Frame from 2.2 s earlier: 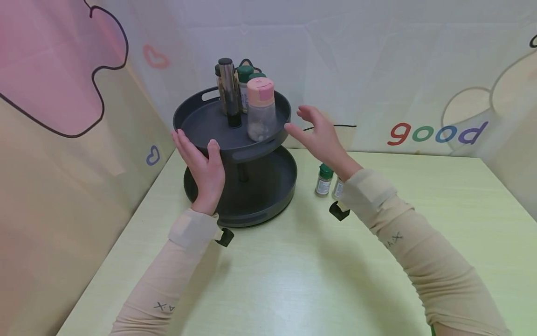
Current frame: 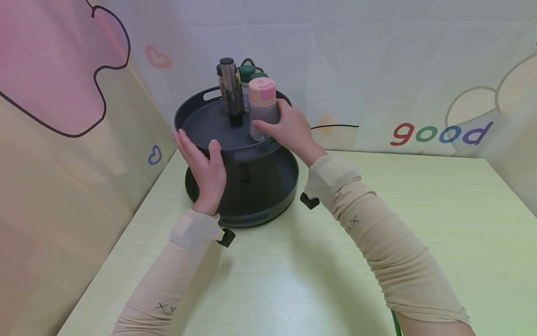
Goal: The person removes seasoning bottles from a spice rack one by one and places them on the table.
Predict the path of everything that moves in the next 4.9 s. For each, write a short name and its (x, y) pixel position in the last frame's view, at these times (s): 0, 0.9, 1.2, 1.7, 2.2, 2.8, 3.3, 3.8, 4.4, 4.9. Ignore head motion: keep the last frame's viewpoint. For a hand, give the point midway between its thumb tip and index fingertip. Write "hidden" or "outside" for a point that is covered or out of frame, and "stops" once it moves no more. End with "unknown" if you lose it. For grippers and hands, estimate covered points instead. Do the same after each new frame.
clear shaker with pink lid: (263, 109) (263, 107) (264, 106) (267, 99) (275, 94) (299, 94) (317, 105) (329, 127) (329, 159) (336, 173)
right hand: (265, 115) (266, 114) (266, 112) (268, 106) (274, 101) (295, 102) (312, 112) (323, 131) (324, 158) (332, 169)

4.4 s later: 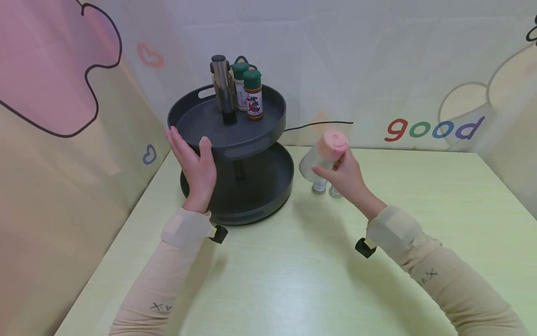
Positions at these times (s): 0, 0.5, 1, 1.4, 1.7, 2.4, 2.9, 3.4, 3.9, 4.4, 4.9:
clear shaker with pink lid: (323, 156) (330, 170) (340, 179) (346, 184) (348, 187) (359, 187) stops
right hand: (318, 156) (326, 166) (335, 175) (341, 179) (344, 182) (355, 183) stops

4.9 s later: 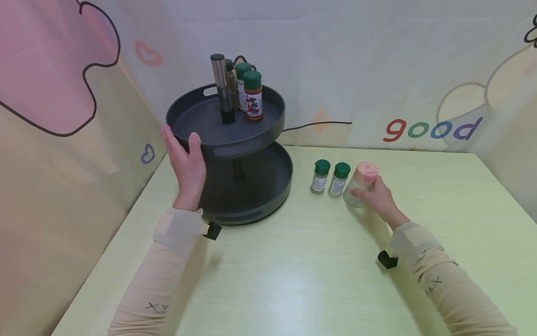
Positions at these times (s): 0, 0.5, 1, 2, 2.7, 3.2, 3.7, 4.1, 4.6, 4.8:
red spice bottle with green lid: (253, 96) (254, 96) (254, 96) (254, 101) (252, 104) (252, 104) (247, 108) (243, 111) stops
left hand: (186, 131) (194, 140) (217, 152) (199, 142) (201, 147) (216, 151) (200, 143) (192, 140) (209, 147) (207, 145)

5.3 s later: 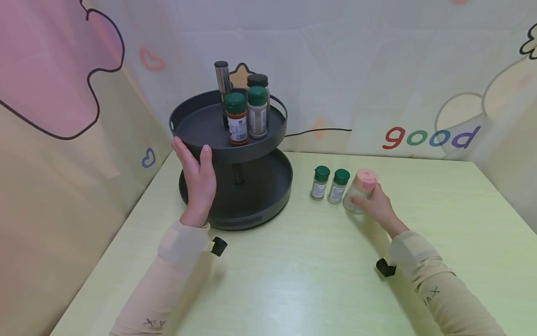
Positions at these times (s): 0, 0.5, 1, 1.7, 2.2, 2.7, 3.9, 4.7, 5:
left hand: (197, 143) (191, 138) (189, 135) unknown
right hand: (355, 190) (355, 189) (355, 189) (363, 174) (365, 157) (343, 150) (291, 141) (264, 127) (251, 124)

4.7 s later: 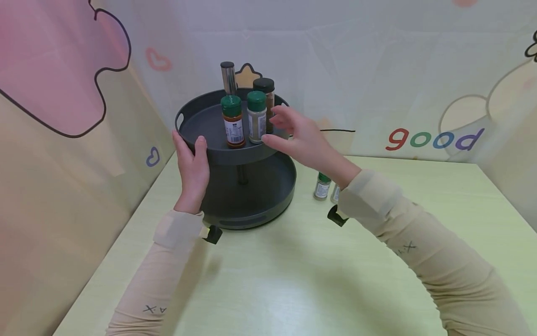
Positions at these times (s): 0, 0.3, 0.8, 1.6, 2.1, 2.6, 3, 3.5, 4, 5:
red spice bottle with green lid: (233, 121) (233, 121) (233, 121) (233, 122) (232, 121) (232, 122) (231, 121) (231, 117) (237, 112) (259, 114)
right hand: (269, 127) (256, 125) (243, 123) (236, 120) (234, 123) (236, 127) (236, 126) (234, 120) (236, 116) (255, 121)

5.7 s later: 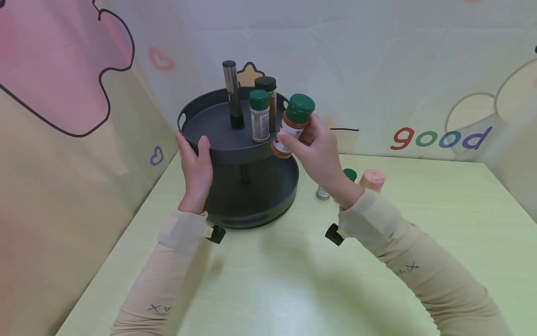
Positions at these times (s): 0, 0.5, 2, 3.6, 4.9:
red spice bottle with green lid: (292, 126) (310, 143) (340, 173) (369, 199) (391, 200)
right hand: (286, 129) (303, 143) (331, 172) (359, 194) (379, 197)

